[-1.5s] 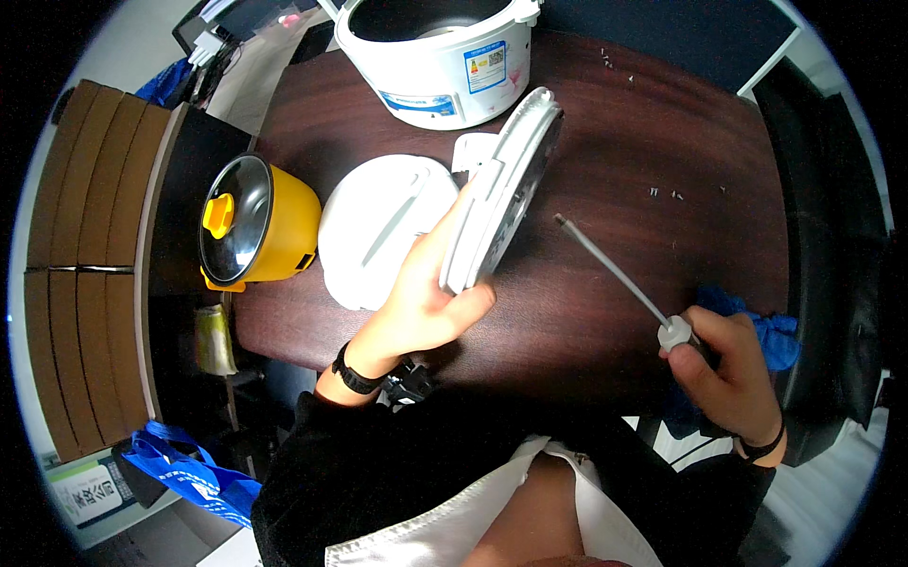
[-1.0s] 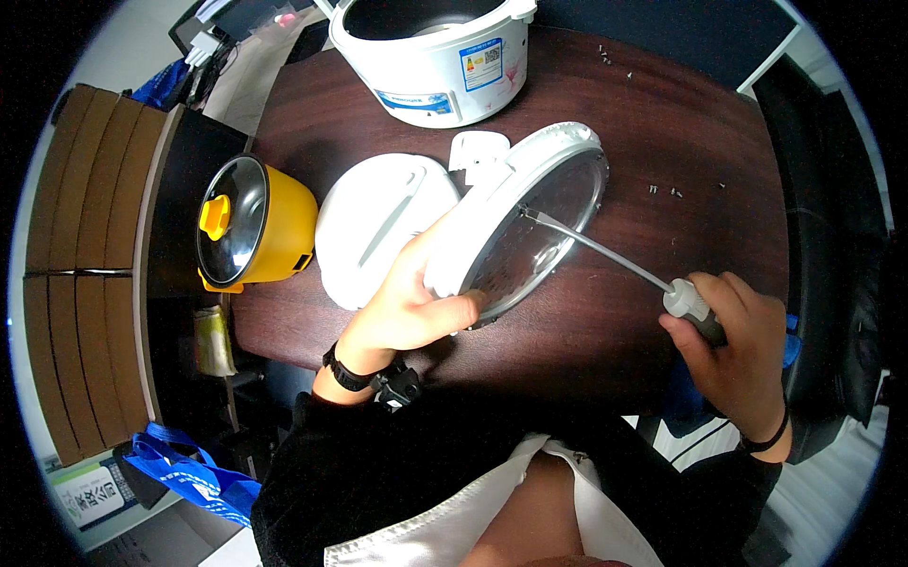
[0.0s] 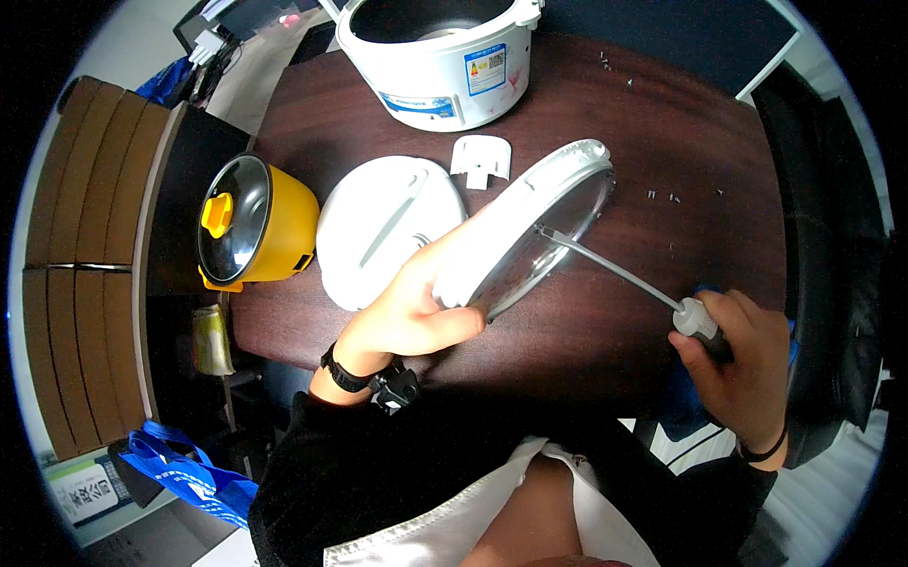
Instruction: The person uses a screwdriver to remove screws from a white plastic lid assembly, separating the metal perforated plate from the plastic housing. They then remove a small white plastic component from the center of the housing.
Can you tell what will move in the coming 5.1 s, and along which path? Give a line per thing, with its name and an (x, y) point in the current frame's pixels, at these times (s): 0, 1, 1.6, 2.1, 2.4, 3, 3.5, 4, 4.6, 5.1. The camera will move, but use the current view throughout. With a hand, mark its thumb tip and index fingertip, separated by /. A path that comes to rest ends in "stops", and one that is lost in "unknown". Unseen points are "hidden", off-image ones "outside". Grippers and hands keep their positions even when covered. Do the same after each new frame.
inner lid with perforated metal plate: (528, 231) (523, 211) (510, 212) (508, 212) (515, 215) (503, 191) (505, 203) stops
grey-handled screwdriver: (650, 289) (621, 304) (640, 273) (644, 266) (643, 270) (623, 298) (635, 260) (636, 256) (614, 264) (645, 262)
left hand: (471, 322)/(504, 211) (478, 310)/(510, 204) (461, 302)/(497, 189) (463, 303)/(500, 191) (466, 306)/(500, 193) (466, 300)/(484, 194) (460, 299)/(473, 189) (463, 305)/(482, 199) (462, 301)/(481, 197) (463, 299)/(480, 190)
right hand: (672, 342)/(697, 301) (651, 346)/(641, 361) (662, 316)/(692, 281) (666, 312)/(694, 276) (666, 317)/(691, 286) (655, 303)/(654, 370) (654, 307)/(685, 270) (658, 307)/(689, 268) (644, 307)/(664, 311) (663, 311)/(693, 280)

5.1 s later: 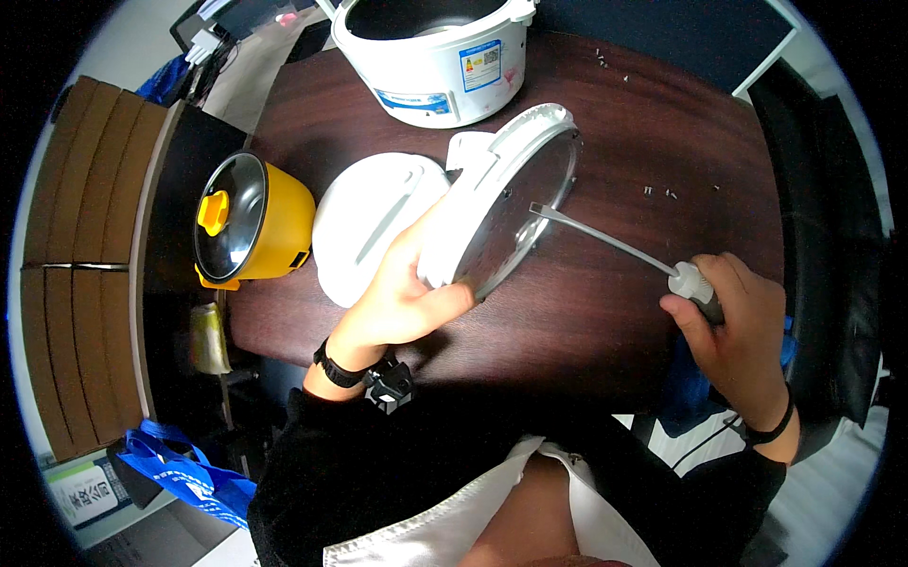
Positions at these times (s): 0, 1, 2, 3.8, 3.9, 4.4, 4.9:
inner lid with perforated metal plate: (504, 203) (496, 183) (510, 231) (516, 235) stops
grey-handled screwdriver: (641, 255) (613, 278) (628, 250) (631, 265) (633, 265) (642, 272) (656, 259)
left hand: (460, 293)/(476, 184) (461, 288)/(469, 179) (451, 310)/(482, 207) (456, 319)/(484, 214) (457, 319)/(486, 215) (458, 323)/(487, 221) (471, 315)/(514, 212)
right hand: (660, 305)/(690, 273) (650, 283)/(655, 354) (653, 297)/(689, 271) (655, 309)/(691, 286) (656, 310)/(693, 286) (666, 318)/(702, 290) (681, 297)/(722, 281)

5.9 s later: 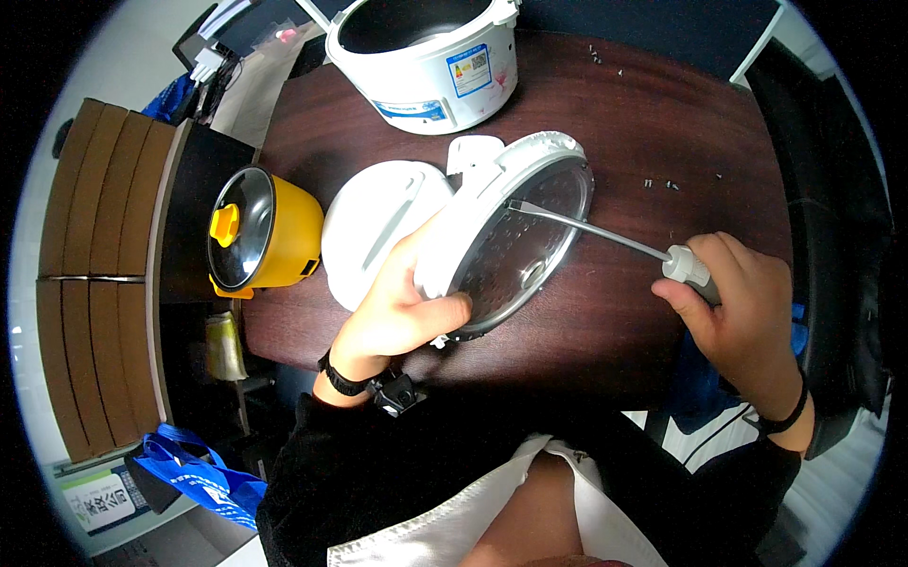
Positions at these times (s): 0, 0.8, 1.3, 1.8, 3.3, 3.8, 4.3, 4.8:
inner lid with perforated metal plate: (508, 235) (493, 245) (481, 227) (529, 218) (547, 241) (547, 241) (547, 241) (564, 234)
grey-handled screwdriver: (630, 242) (626, 238) (645, 258) (679, 251) hidden hidden hidden (646, 273)
white plastic outer lid: (384, 230) (384, 230) (384, 230) (384, 230) (327, 248) (340, 239) (364, 238) (367, 245)
small white steam valve: hidden hidden hidden hidden hidden (320, 271) (328, 265) (361, 259)
left hand: (459, 311)/(482, 203) (456, 315)/(489, 202) (449, 304)/(457, 205) (488, 209)/(489, 182) (322, 241)/(325, 205) (346, 274)/(361, 245) (362, 266)/(382, 244) (368, 256)/(393, 237)
right hand: (654, 289)/(692, 265) (650, 283)/(686, 267) (667, 298)/(693, 305) (685, 277)/(701, 277) (536, 246)/(556, 233) (579, 223)/(601, 212) (622, 234)/(650, 243) (646, 224)/(663, 231)

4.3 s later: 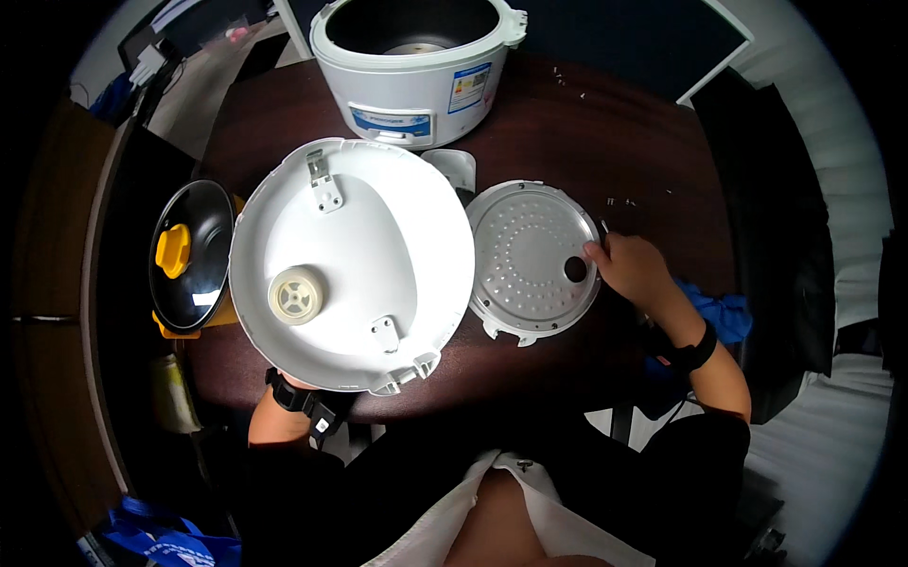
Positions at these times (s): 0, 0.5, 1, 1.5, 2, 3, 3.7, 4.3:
inner lid with perforated metal plate: (532, 261) (547, 253) (606, 226) (712, 139) (691, 162) (674, 168) stops
white plastic outer lid: (352, 265) (360, 275) (365, 277) (376, 271) (348, 284) (344, 296) (348, 292) (354, 289)
small white steam valve: (295, 296) (330, 291) (317, 297) (314, 298) (318, 298) (318, 302) (325, 297) (332, 283)
left hand: (336, 296)/(354, 271) (346, 284)/(370, 262) (332, 281)/(355, 264) (326, 276)/(353, 263) (340, 273)/(370, 263) (362, 238)/(399, 240) (338, 231)/(384, 206) (344, 235)/(394, 220)
right hand: (586, 249)/(609, 256) (610, 239)/(626, 245) (691, 203)/(706, 213) (756, 155)/(750, 156) (719, 186)/(717, 194) (358, 324)/(329, 268) (368, 317)/(344, 257) (374, 302)/(356, 249)

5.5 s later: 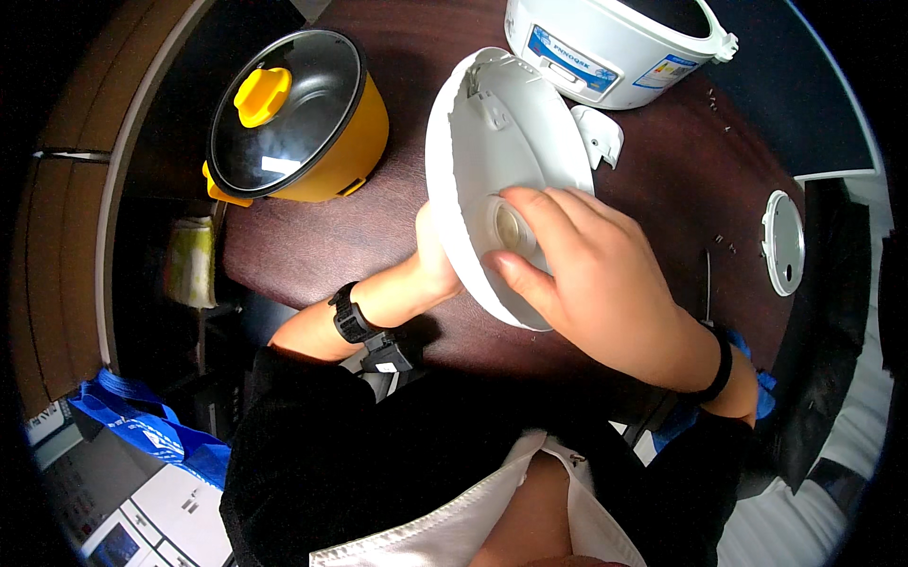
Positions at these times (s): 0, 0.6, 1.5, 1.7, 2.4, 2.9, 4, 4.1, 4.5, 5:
white plastic outer lid: (508, 184) (540, 193) (531, 200) (524, 193) (516, 179) (517, 185) (501, 156) (502, 156) (526, 154) hidden
small white steam valve: (509, 227) (504, 266) (463, 351) (463, 351) (463, 351) (463, 351) (540, 321) (540, 323) (510, 265) (556, 227)
left hand: (481, 186)/(535, 190) (516, 187)/(542, 172) (530, 217)/(555, 202) (526, 219)/(550, 202) (519, 213)/(535, 186) (520, 204)/(535, 184) (464, 137)/(512, 135) (466, 135)/(511, 133) (493, 175)/(527, 150) unknown
right hand: (498, 264)/(518, 203) (547, 238)/(552, 172) (531, 264)/(535, 204) (523, 269)/(526, 217) (504, 246)/(497, 187) (514, 232)/(495, 176) (569, 343)/(549, 313) (558, 332)/(538, 299) (513, 287)/(503, 273) (561, 261)/(521, 223)

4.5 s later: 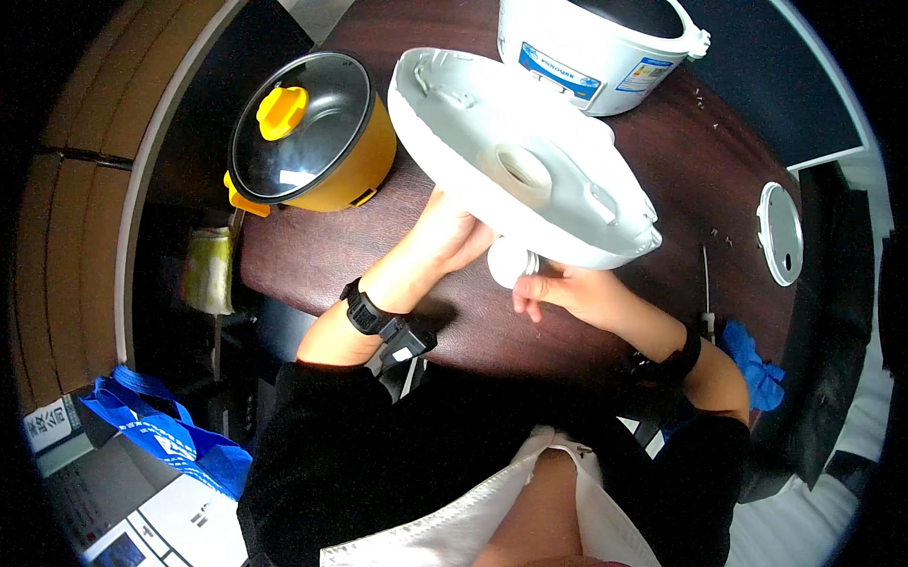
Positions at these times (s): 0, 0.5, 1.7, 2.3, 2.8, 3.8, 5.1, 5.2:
white plastic outer lid: (521, 159) hidden (507, 151) (517, 169) (516, 173) (555, 215) stops
small white steam valve: (512, 262) (550, 220) (556, 210) (579, 213) (596, 212) (607, 242) stops
right hand: (516, 283)/(506, 271) (557, 251)/(519, 221) (593, 236)/(551, 188) (611, 199)/(572, 190) (604, 196)/(575, 188) (613, 235)/(594, 228) stops

